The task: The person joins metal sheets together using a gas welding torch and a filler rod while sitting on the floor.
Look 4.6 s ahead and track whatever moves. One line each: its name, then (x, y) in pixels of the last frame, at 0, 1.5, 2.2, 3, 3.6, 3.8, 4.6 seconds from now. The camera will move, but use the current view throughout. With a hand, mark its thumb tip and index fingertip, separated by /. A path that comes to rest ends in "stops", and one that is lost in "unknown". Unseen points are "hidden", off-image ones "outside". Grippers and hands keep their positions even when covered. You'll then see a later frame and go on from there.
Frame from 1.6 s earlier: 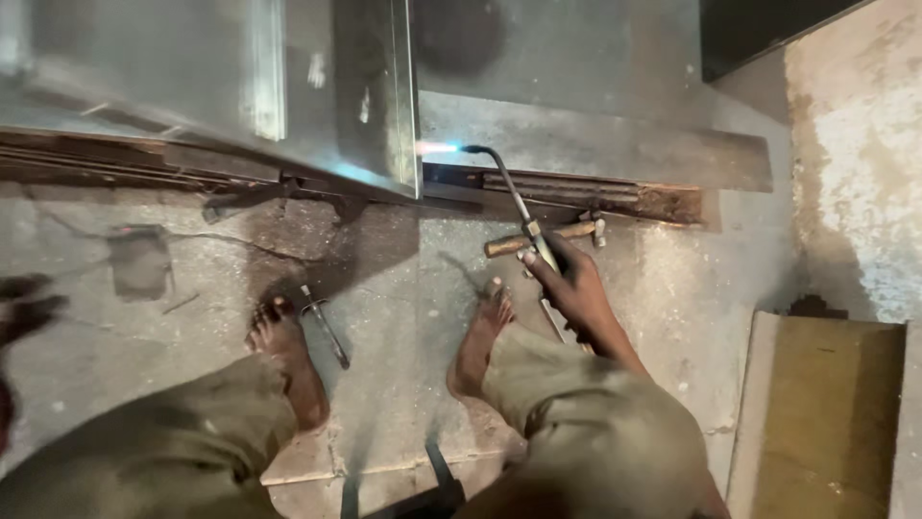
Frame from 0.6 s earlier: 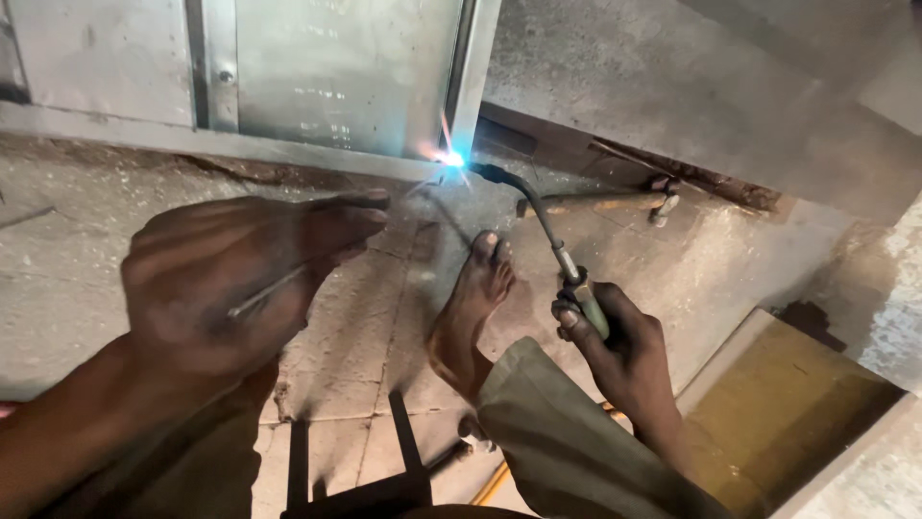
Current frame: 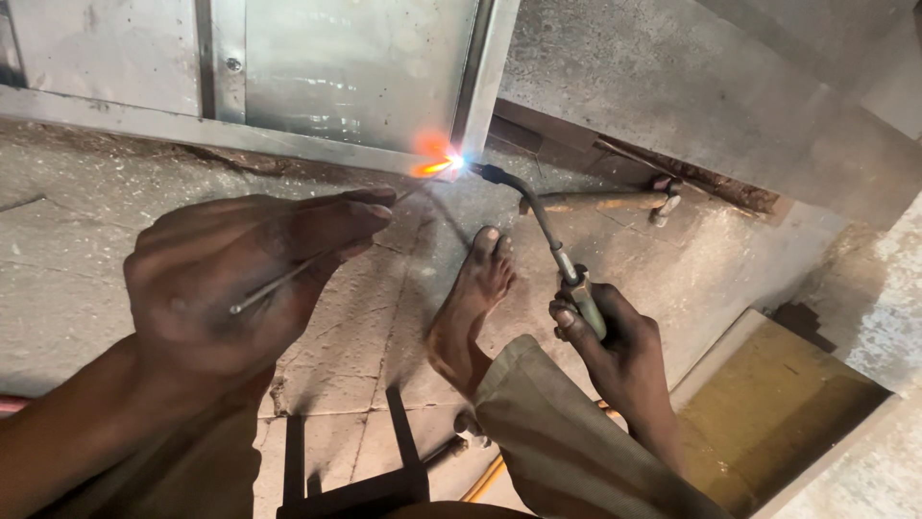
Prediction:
gas welding torch: (566, 267) (567, 268) (566, 267) (584, 249) (580, 246) (577, 248) (572, 245)
left hand: (326, 243)/(357, 221) (315, 247)/(349, 207) (325, 239)/(348, 202) (342, 242)/(342, 212) (335, 240)/(343, 215) (334, 237)/(348, 211) (330, 240)/(347, 206)
right hand: (563, 315)/(563, 296) (563, 313)/(564, 297) (562, 313)/(562, 298) (576, 298)/(577, 290) (572, 294)/(574, 286) stops

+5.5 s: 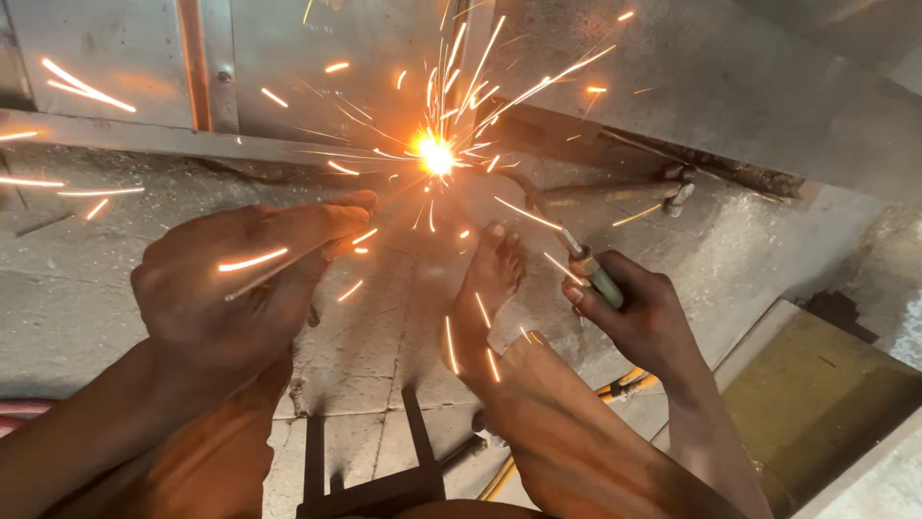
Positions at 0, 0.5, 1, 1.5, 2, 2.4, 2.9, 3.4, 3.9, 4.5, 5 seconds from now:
thin metal filler rod: (329, 236) (335, 235) (340, 241) (339, 237) (343, 236) (346, 238) (350, 228) stops
left hand: (329, 237)/(342, 210) (339, 235)/(346, 204) (339, 232)/(340, 211) (334, 241)/(345, 212) (339, 250)/(348, 224) (344, 245)/(354, 211) (346, 243)/(354, 224) (343, 239)/(352, 201) (352, 234)/(360, 200) (342, 237)/(342, 210) (329, 249)/(347, 212)
right hand: (571, 291)/(574, 281) (573, 291)/(576, 277) (569, 286)/(571, 267) (569, 289)/(574, 275) (575, 290)/(576, 275) (576, 290)/(578, 270) (578, 284)/(579, 260) (573, 285)/(575, 264) (569, 282)/(572, 275) stops

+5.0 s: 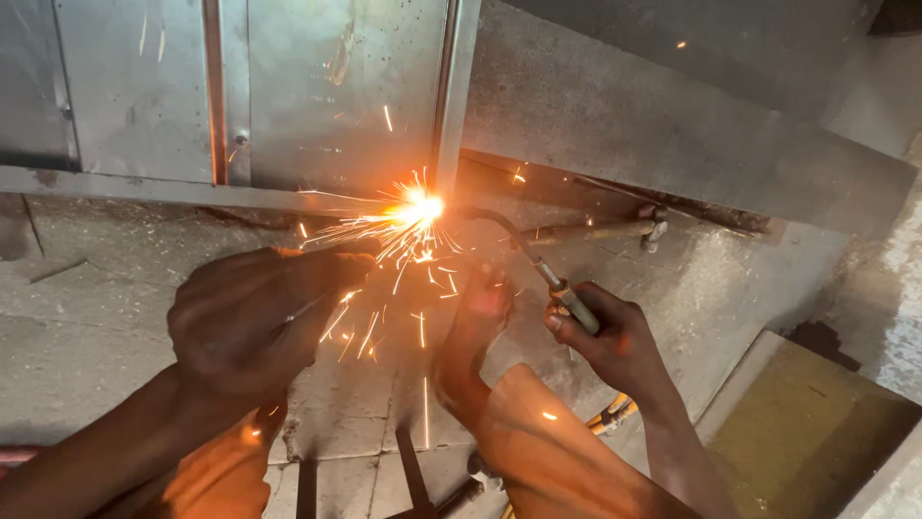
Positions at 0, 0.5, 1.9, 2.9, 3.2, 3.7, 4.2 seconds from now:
left hand: (331, 289)/(347, 257) (339, 288)/(345, 260) (345, 282)/(352, 256) (329, 282)/(333, 266) (310, 289)/(327, 266) (320, 289)/(326, 266) (323, 288)/(337, 267)

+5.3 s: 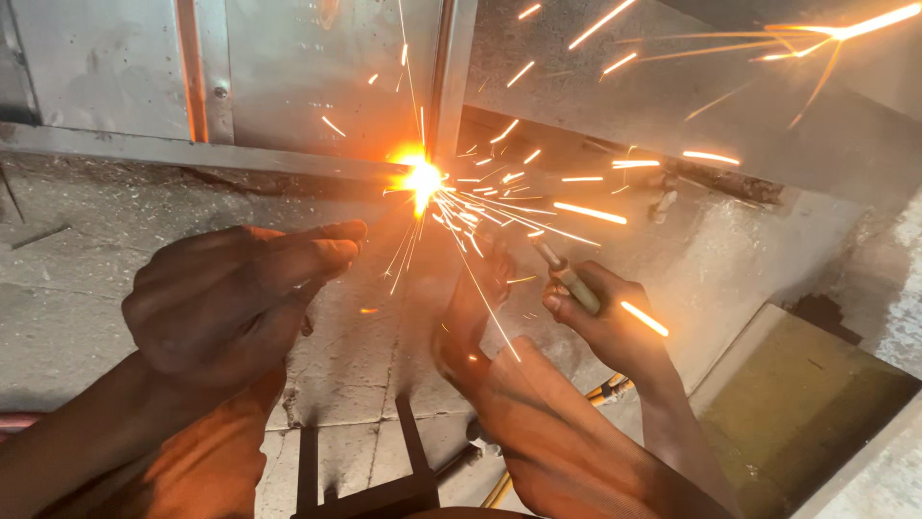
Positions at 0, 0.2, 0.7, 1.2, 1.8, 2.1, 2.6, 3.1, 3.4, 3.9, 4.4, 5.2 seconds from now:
gas welding torch: (552, 258) (549, 259) (538, 297) (532, 288) (530, 291) (530, 292) (531, 292) (533, 294) (534, 295) (530, 297) (529, 293) (529, 288)
thin metal filler rod: (360, 239) (361, 240) (393, 271) (395, 274) (399, 269) (401, 265) (399, 263) (401, 263) (402, 266) (405, 268) stops
left hand: (316, 265)/(331, 239) (319, 258)/(331, 243) (351, 310)/(368, 291) (369, 332)/(383, 314) (361, 316)/(386, 302) (366, 318)/(387, 299) (366, 322)/(384, 295) (365, 318)/(385, 297) (367, 312)/(386, 295) (381, 318)/(395, 304) (377, 307)/(400, 299) (372, 318)/(400, 296)
right hand: (550, 299)/(551, 285) (551, 301)/(554, 289) (537, 339)/(545, 304) (527, 331)/(539, 297) (525, 334)/(536, 299) (524, 334)/(536, 298) (526, 335)/(538, 299) (526, 335)/(537, 299) (528, 335)/(540, 298) stops

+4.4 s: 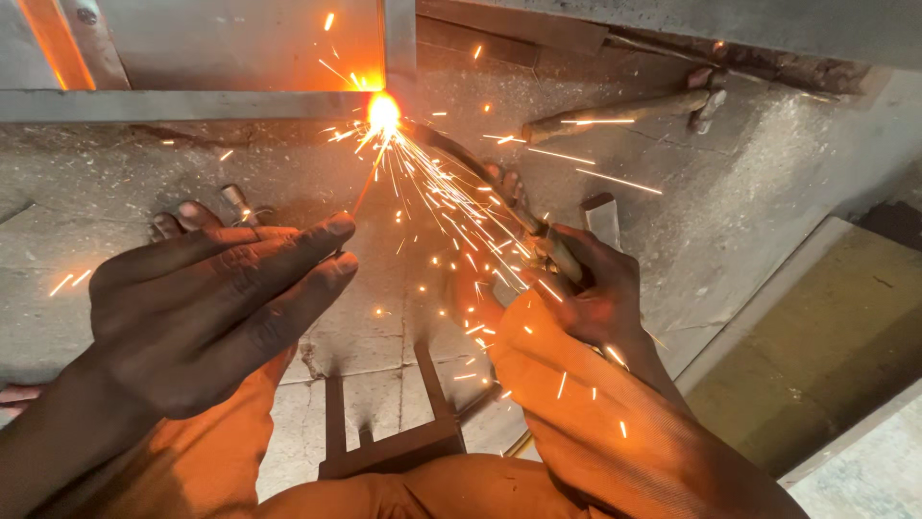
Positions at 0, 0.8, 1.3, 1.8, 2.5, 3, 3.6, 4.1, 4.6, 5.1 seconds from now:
gas welding torch: (532, 225) (530, 219) (529, 220) (526, 221) (521, 217) (522, 213) (699, 97) (470, 133) (460, 158) (461, 152)
thin metal filler rod: (353, 211) (357, 204) (356, 204) (359, 203) (360, 199) (338, 198) outside outside (72, 165) (63, 168)
framed sheet metal panel: (167, 52) (167, 52) (167, 52) (167, 52) (167, 52) (167, 52) outside outside stops
left hand: (319, 264)/(341, 253) (319, 276)/(346, 249) (312, 289)/(346, 249) (318, 263)/(352, 244) (318, 257)/(348, 238) (255, 272)/(299, 258) outside outside (64, 215)/(18, 182) (54, 209)/(13, 179)
right hand: (527, 275)/(544, 231) (529, 272)/(546, 225) (527, 270)/(546, 226) (525, 270)/(546, 226) (521, 270)/(545, 222) (520, 265)/(542, 215) (633, 199)/(652, 141) (480, 207)/(480, 180) (469, 224)/(471, 200) (470, 217)/(473, 197)

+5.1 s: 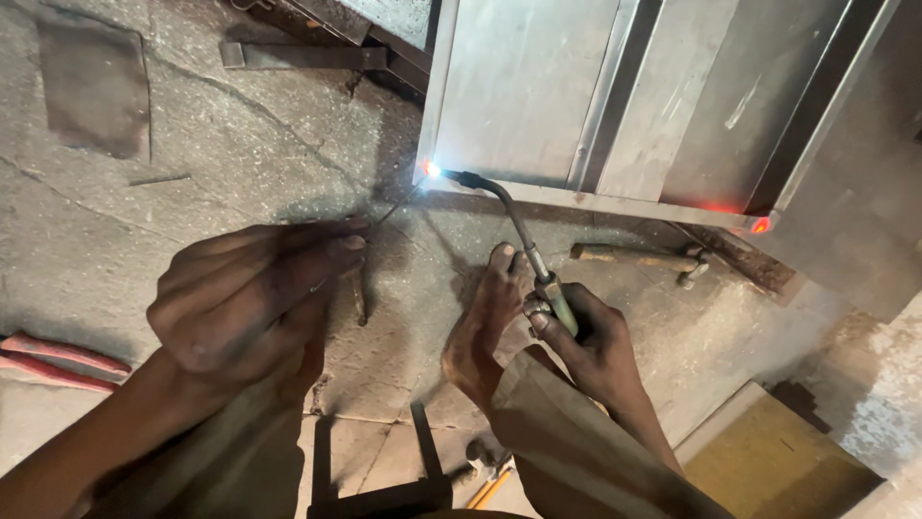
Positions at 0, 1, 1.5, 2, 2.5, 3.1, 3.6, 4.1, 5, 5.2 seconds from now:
left hand: (332, 255)/(349, 237) (346, 255)/(349, 239) (359, 256)/(354, 241) (354, 255)/(358, 238) (349, 255)/(355, 237) (344, 246)/(354, 237) (349, 250)/(356, 240) (340, 252)/(351, 244) (355, 255)/(357, 245) (357, 256)/(358, 243)

